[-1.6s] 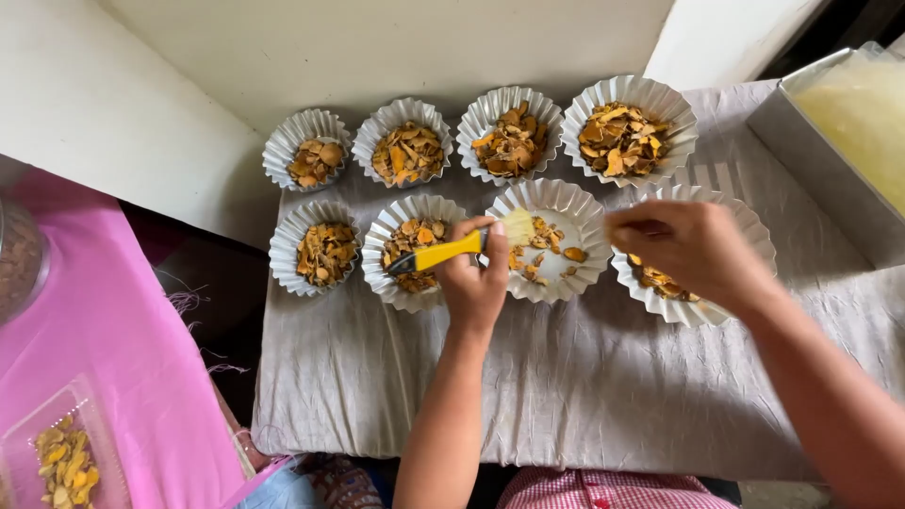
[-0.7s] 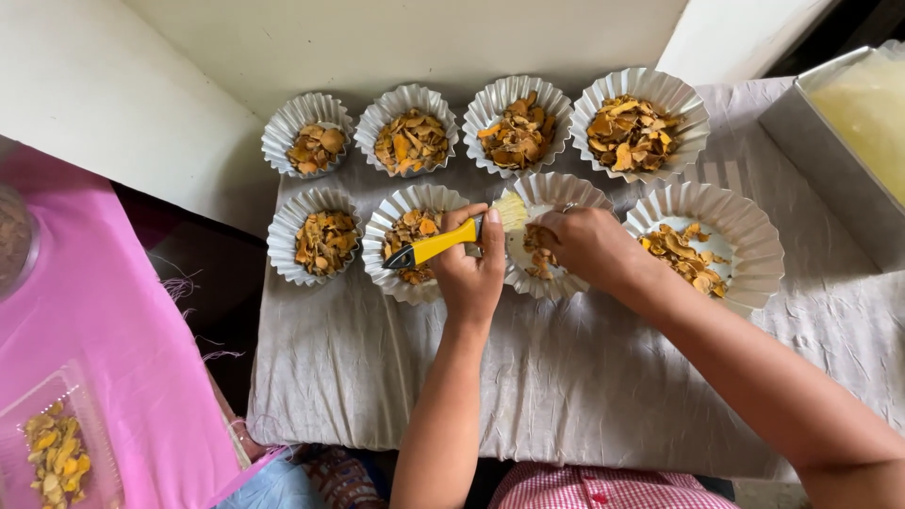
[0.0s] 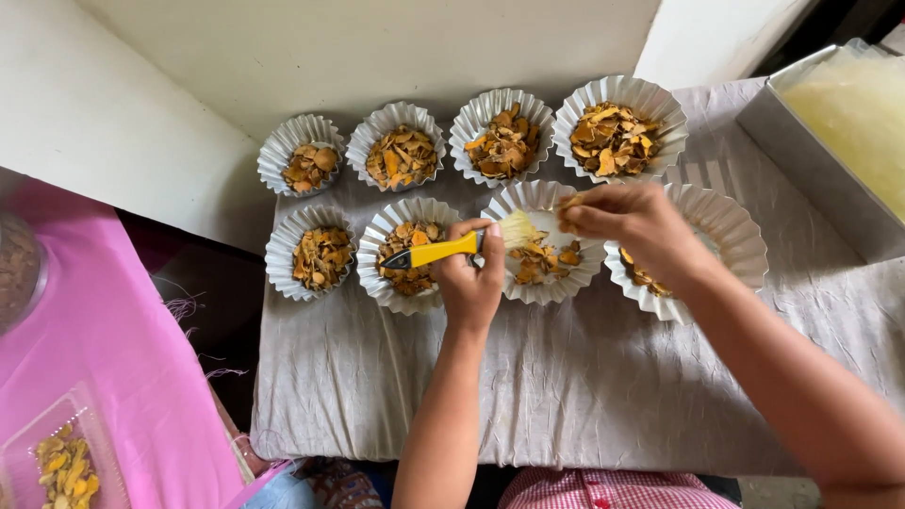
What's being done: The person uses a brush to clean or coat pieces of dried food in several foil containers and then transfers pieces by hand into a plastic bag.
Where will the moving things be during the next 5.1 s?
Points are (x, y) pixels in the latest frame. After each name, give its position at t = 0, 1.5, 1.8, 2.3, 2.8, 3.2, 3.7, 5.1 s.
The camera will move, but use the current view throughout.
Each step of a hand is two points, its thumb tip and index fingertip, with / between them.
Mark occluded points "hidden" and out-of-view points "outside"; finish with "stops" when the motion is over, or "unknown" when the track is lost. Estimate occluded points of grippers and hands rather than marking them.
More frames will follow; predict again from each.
yellow-handled brush: (458, 246) (452, 246) (456, 246) (548, 248) (513, 237) (491, 236) (444, 235) (440, 233)
left hand: (495, 232)/(493, 226) (496, 231)/(493, 226) (498, 228)/(495, 223) (580, 251)/(575, 243) (548, 234)/(545, 235) (528, 238)/(524, 234) (478, 213)/(471, 207) (477, 217)/(470, 211)
right hand: (572, 214)/(562, 209) (549, 225)/(543, 220) (550, 221)/(544, 217) (648, 254)/(639, 230) (625, 247)/(609, 225) (626, 242)/(610, 224) (528, 272)/(534, 238) (526, 250)/(530, 246)

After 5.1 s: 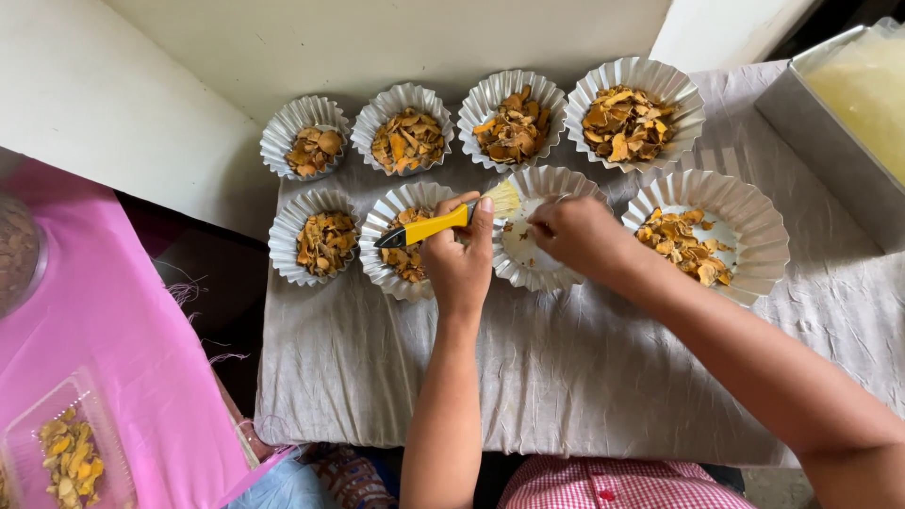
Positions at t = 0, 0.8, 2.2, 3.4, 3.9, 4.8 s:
yellow-handled brush: (447, 221) (532, 229) (439, 216) (453, 218) (507, 221) (448, 217)
left hand: (485, 204)/(477, 198) (555, 238)/(546, 238) (466, 202)/(460, 198) (493, 205)/(497, 204) (530, 222)/(520, 219) (476, 201)/(470, 198)
right hand: (533, 239)/(537, 235) (664, 230)/(662, 219) (502, 249)/(518, 229) (548, 202)/(542, 193) (676, 220)/(665, 204) (506, 245)/(511, 243)

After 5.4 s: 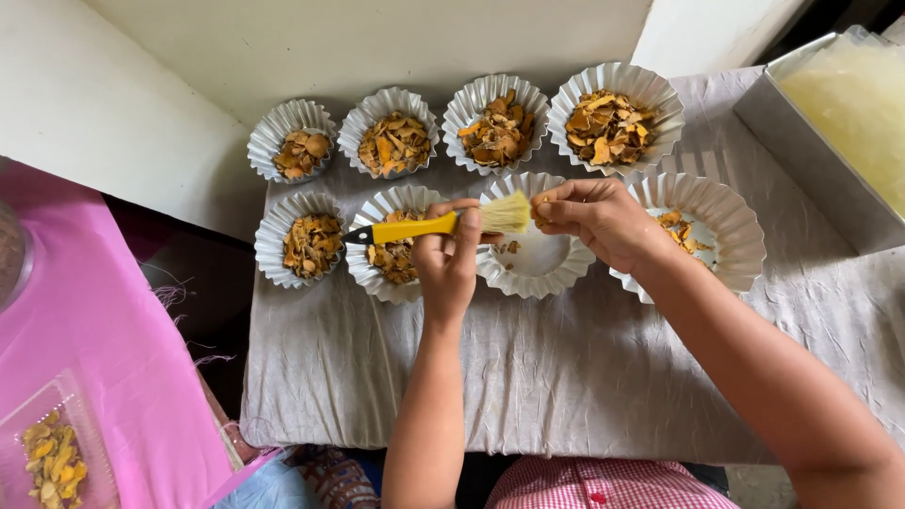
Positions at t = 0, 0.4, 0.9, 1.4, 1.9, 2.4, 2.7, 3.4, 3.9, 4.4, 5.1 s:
yellow-handled brush: (436, 225) (424, 222) (450, 221) (430, 221) (433, 219) (431, 221) (434, 223) (405, 236) (411, 242) (278, 179) (297, 198)
fluted metal tin: (534, 235) (534, 235) (534, 235) (534, 235) (534, 235) (534, 235) (534, 235) (552, 252) (881, 364) (879, 377) (879, 377)
fluted metal tin: (684, 242) (684, 242) (684, 242) (684, 242) (684, 242) (684, 242) (684, 242) (684, 242) (684, 242) (684, 242) (613, 251)
left hand: (480, 212)/(485, 205) (462, 208)/(466, 207) (477, 208)/(473, 203) (461, 207)/(457, 205) (462, 207)/(457, 204) (468, 207)/(475, 203) (470, 208)/(473, 206) (437, 215)/(437, 205) (436, 220)/(440, 215) (292, 211)/(282, 193) (506, 264)/(509, 233)
right hand: (542, 207)/(537, 201) (686, 219)/(656, 220) (548, 243)/(546, 227) (507, 237)/(505, 223) (500, 254)/(503, 253) (551, 205)/(552, 195) (662, 196)/(645, 191) (574, 329)/(556, 310) (827, 418)/(831, 412) (700, 425)/(713, 376) (608, 336)/(592, 303)

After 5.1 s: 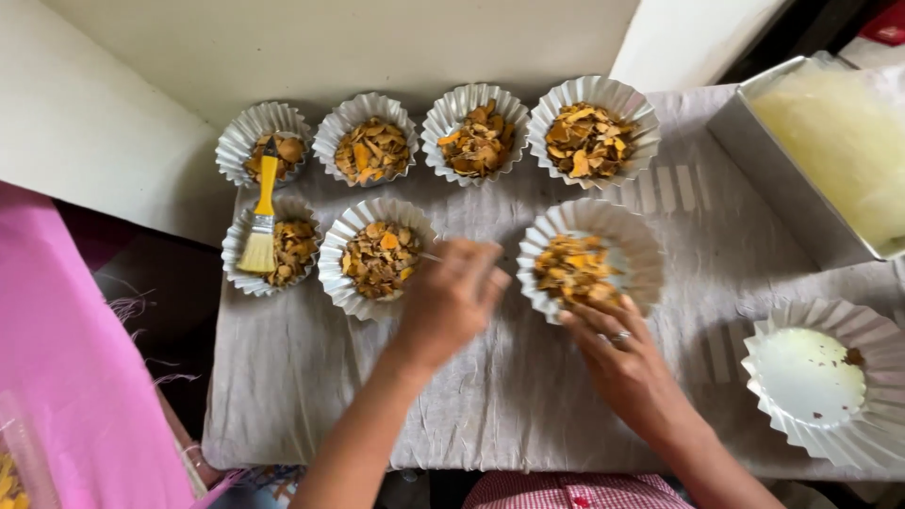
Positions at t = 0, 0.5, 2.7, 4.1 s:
fluted metal tin: (591, 263) (527, 266) stops
small clear plastic bag: hidden hidden (786, 220) (685, 321)
left hand: (485, 275)/(488, 243) (506, 330)/(507, 298) (622, 349)/(620, 298) (611, 335)/(616, 328)
right hand: (585, 347)/(571, 314) (817, 324)/(840, 282) (869, 241)/(890, 258) (578, 387)/(670, 269)

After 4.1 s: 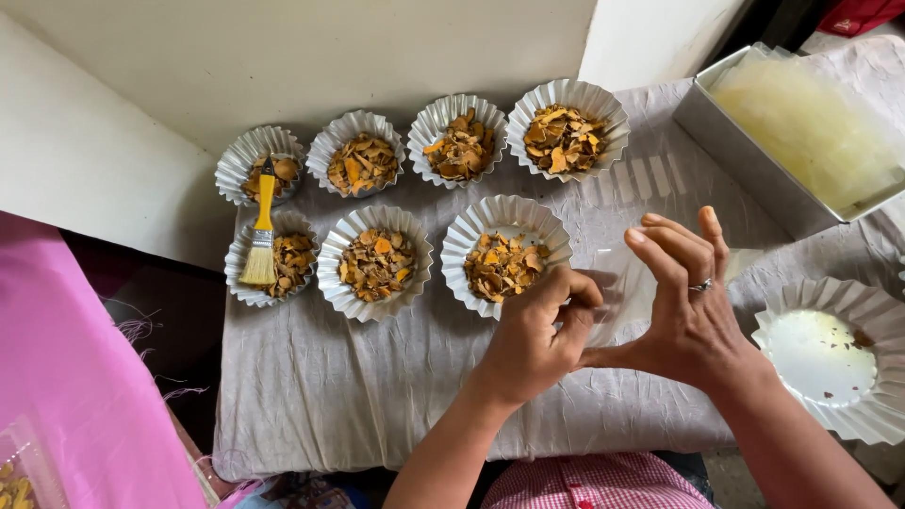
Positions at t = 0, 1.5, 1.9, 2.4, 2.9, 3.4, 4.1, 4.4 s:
small clear plastic bag: (653, 287) (616, 301) (631, 232) (610, 225) (614, 220) (610, 231) (604, 238) (603, 240)
left hand: (588, 308)/(591, 299) (576, 337)/(564, 334) (502, 262)/(499, 227) (519, 277)/(511, 233) (514, 258)/(499, 235) (516, 264)/(510, 247) (510, 249)/(504, 233) (535, 245)/(522, 222)
right hand: (565, 365)/(633, 239) (560, 336)/(557, 276) (592, 273)/(602, 192) (568, 262)/(565, 188) (571, 262)/(564, 182) (560, 272)/(559, 187) (548, 279)/(537, 199) (542, 279)/(545, 195)

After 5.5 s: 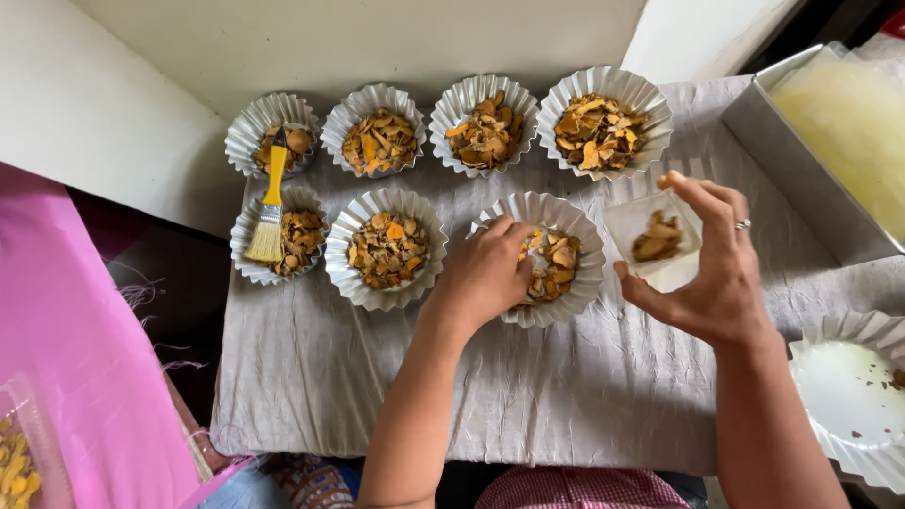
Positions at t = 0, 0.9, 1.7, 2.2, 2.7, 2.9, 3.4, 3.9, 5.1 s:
small clear plastic bag: (656, 240) (639, 250) (639, 248) (623, 258) (615, 256) (615, 253) (679, 216) (648, 235) (648, 252)
handful of dried orange slices: (656, 238) hidden hidden hidden hidden hidden (676, 211) (646, 228) (615, 248)
handful of dried orange slices: hidden hidden (524, 211) (567, 237) (586, 240) (596, 243) (672, 209) (639, 229) (604, 249)
left hand: (529, 266)/(532, 232) (565, 270)/(529, 245) (541, 223)/(530, 198) (583, 241)/(575, 210) (572, 234)/(589, 216) (574, 242)/(601, 231) (543, 233)/(557, 212) (551, 258)/(553, 248) (530, 250)/(542, 239)
right hand: (621, 270)/(672, 182) (601, 290)/(617, 200) (582, 289)/(607, 197) (576, 288)/(601, 200) (574, 293)/(597, 200) (571, 295)/(602, 196) (636, 264)/(711, 172) (617, 276)/(663, 177) (595, 288)/(611, 200)

